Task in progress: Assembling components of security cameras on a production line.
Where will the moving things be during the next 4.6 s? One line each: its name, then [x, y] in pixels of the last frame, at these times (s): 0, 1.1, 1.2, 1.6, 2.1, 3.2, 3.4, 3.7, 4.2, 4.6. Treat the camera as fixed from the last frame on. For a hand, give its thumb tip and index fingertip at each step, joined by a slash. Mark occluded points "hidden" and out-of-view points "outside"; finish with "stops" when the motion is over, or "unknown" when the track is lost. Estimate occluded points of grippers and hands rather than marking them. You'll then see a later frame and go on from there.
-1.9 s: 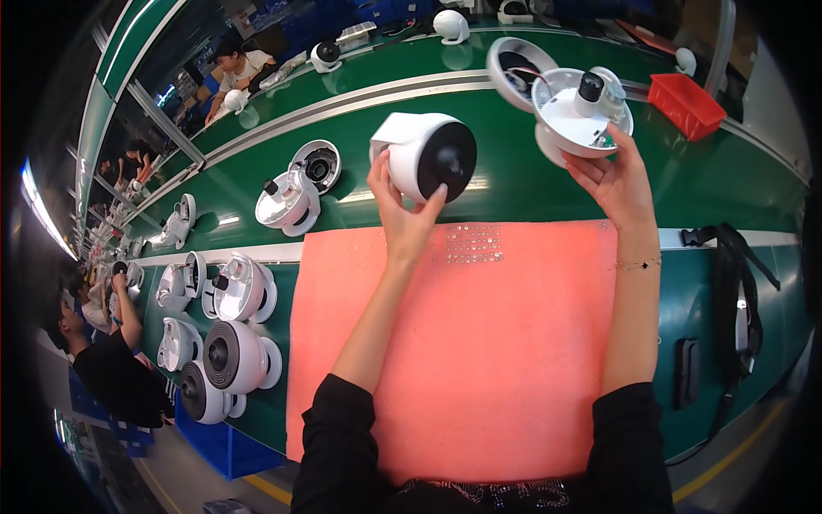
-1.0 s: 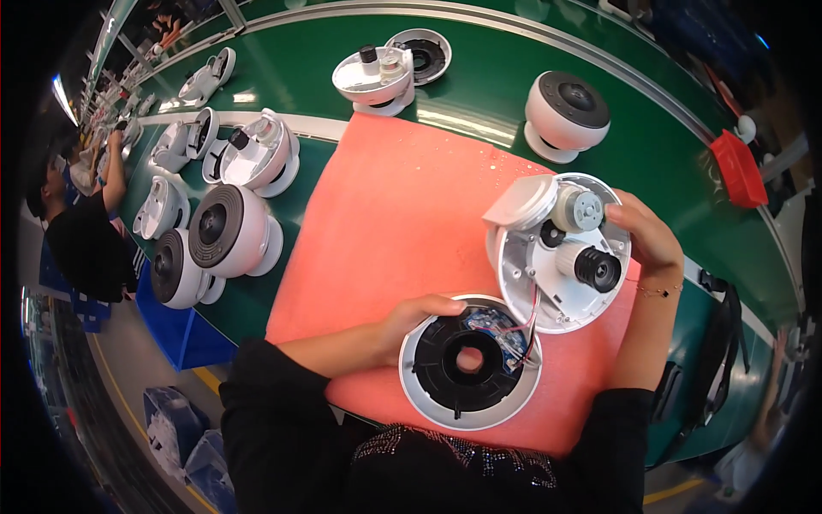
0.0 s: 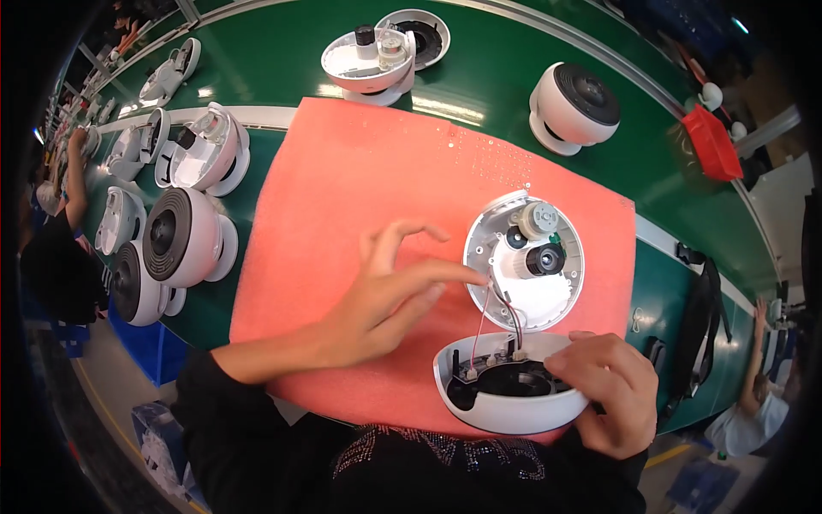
white dome camera with black face: [519, 302] [533, 269] [534, 269] [533, 264] [529, 256] [556, 236] [574, 230] [565, 190] [574, 55] [569, 58]
left hand: [444, 310]/[473, 277] [456, 275]/[457, 251] [464, 269]/[454, 247] [501, 293]/[435, 266] [492, 271]/[424, 261] [545, 301]/[525, 179] [545, 315]/[527, 154] [516, 245]/[482, 103] [363, 89]/[407, 54] [395, 53]/[448, 64]
right hand: [565, 391]/[556, 356] [584, 270]/[577, 233] [580, 274]/[576, 233] [577, 245]/[581, 247] [556, 247]/[576, 218] [590, 266]/[601, 204] [592, 288]/[626, 192] [575, 217]/[598, 126] [476, 170]/[553, 53] [510, 139]/[512, 83]

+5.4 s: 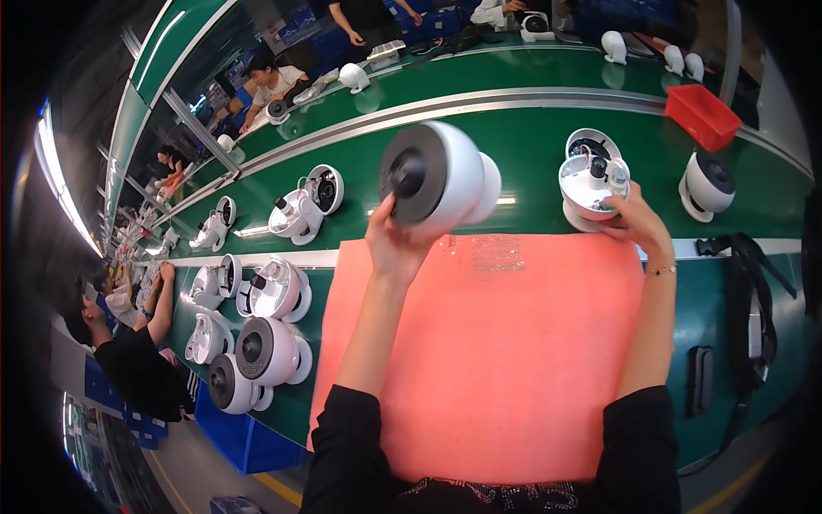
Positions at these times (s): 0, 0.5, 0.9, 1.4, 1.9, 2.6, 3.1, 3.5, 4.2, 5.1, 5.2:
white dome camera with black face: [437, 177] [471, 192] stops
white dome camera with black face: [593, 181] [562, 161] [469, 330] [450, 357] [500, 354] [506, 318] [505, 318] [508, 317] [504, 318] [455, 262] [434, 236]
left hand: [388, 196]/[409, 173] [416, 188]/[425, 195] [365, 336]/[426, 328] [366, 366]/[424, 360] [442, 386]/[469, 355] [457, 350]/[460, 347] [482, 351]/[445, 361] [487, 343]/[447, 359] [479, 342]/[438, 352] [432, 317]/[412, 238] [399, 291]/[398, 231]
right hand: [612, 196]/[627, 181] [612, 182]/[593, 137] [526, 272]/[476, 253] [447, 408]/[423, 375] [568, 421]/[554, 386] [554, 294]/[543, 269] [540, 299]/[538, 273] [523, 271]/[549, 276] [516, 321]/[499, 260] [466, 284]/[472, 170] [461, 286]/[478, 157]

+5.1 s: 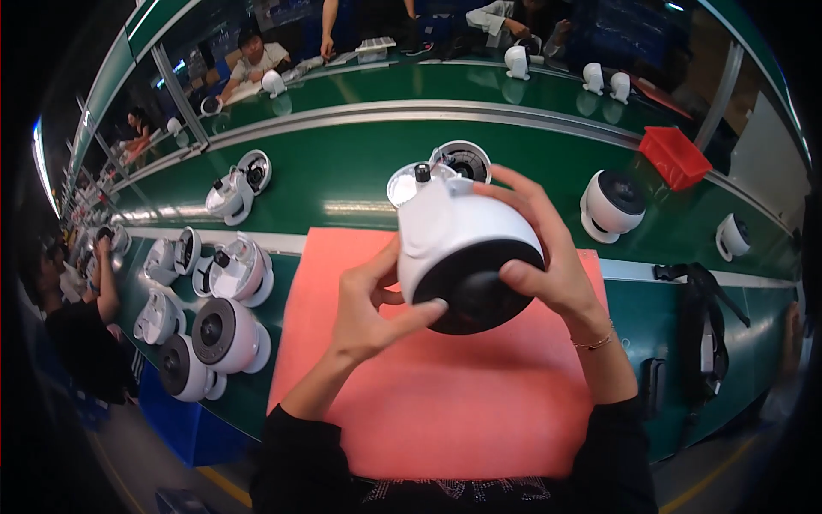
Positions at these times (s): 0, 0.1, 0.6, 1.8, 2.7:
white dome camera with black face: [467, 257] [451, 231] [444, 175] [422, 179] [461, 182]
white dome camera with black face: [432, 175] [432, 175] [432, 175] [432, 175] [541, 191]
left hand: [440, 308]/[420, 230] [413, 279]/[410, 221] [385, 201]/[413, 170] [404, 156]/[398, 182] [525, 206]/[502, 196]
right hand: [492, 277]/[497, 175] [487, 279]/[504, 165] [448, 248]/[521, 157] [569, 187]/[576, 165] [594, 219]/[603, 174]

